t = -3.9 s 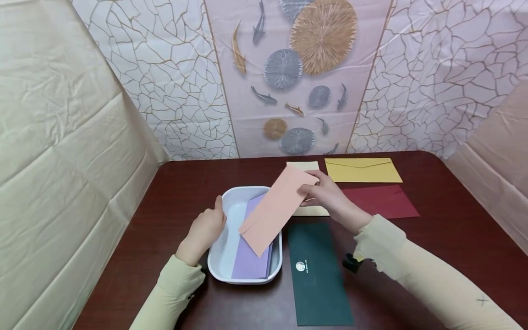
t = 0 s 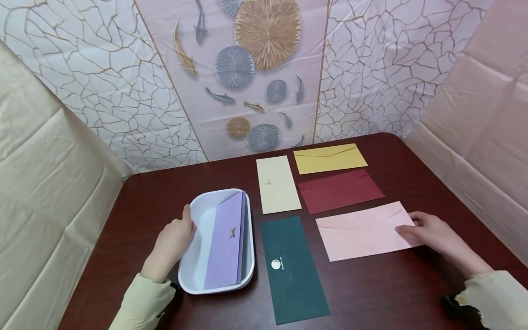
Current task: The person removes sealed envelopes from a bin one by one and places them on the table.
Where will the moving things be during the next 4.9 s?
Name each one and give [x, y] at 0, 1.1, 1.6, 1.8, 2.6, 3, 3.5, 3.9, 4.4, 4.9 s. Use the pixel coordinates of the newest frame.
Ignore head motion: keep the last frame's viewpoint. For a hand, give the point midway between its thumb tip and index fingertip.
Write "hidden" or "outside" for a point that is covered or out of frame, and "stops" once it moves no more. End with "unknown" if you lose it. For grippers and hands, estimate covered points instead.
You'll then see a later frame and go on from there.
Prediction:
lavender envelope with gold bow: [224, 240] [224, 240] [224, 240] [224, 240] [224, 240] [224, 240] [224, 240] [198, 256] [199, 256] [194, 256]
white plastic bin: [216, 241] [216, 241] [216, 241] [216, 241] [204, 250] [196, 255] stops
left hand: [196, 214] [195, 214] [195, 214] [194, 215] [181, 223] [172, 228] stops
right hand: [405, 222] [402, 226] [400, 226] [396, 225] [294, 181] [246, 172] [226, 200] [223, 209] [222, 208] [210, 203]

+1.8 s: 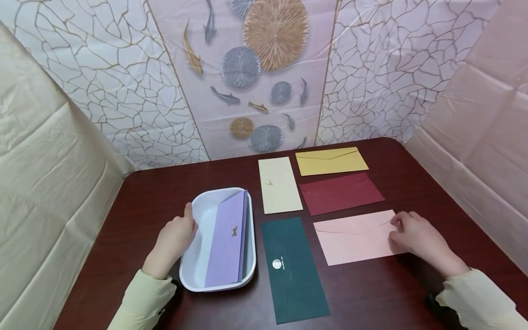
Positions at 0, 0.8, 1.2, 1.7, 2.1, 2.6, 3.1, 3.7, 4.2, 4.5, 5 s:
lavender envelope with gold bow: [225, 239] [225, 239] [225, 239] [225, 239] [204, 253] [204, 254] [200, 253] [195, 252] [203, 252] [217, 247] [223, 247]
white plastic bin: [218, 239] [206, 248] [198, 253] stops
left hand: [197, 213] [183, 221] [175, 226] stops
right hand: [397, 227] [297, 182] [250, 172] [229, 199] [226, 208] [225, 207] [214, 202] [195, 202] [213, 198] [238, 194] [269, 212]

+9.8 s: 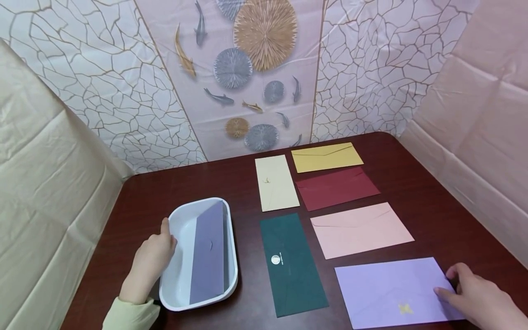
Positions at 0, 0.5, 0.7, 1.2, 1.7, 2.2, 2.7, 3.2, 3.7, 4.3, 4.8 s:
gray-purple envelope: [208, 252] [208, 252] [208, 252] [208, 252] [208, 252] [208, 252] [206, 252] [207, 251] [207, 252] [204, 249] [225, 240]

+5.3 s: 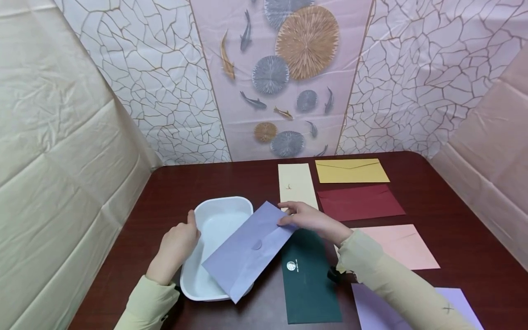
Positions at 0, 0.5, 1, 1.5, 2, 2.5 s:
gray-purple envelope: [250, 251] [250, 251] [239, 198] [238, 169] [241, 181] [238, 187]
right hand: [282, 212] [280, 212] [279, 175] [276, 160] [273, 171] [272, 177]

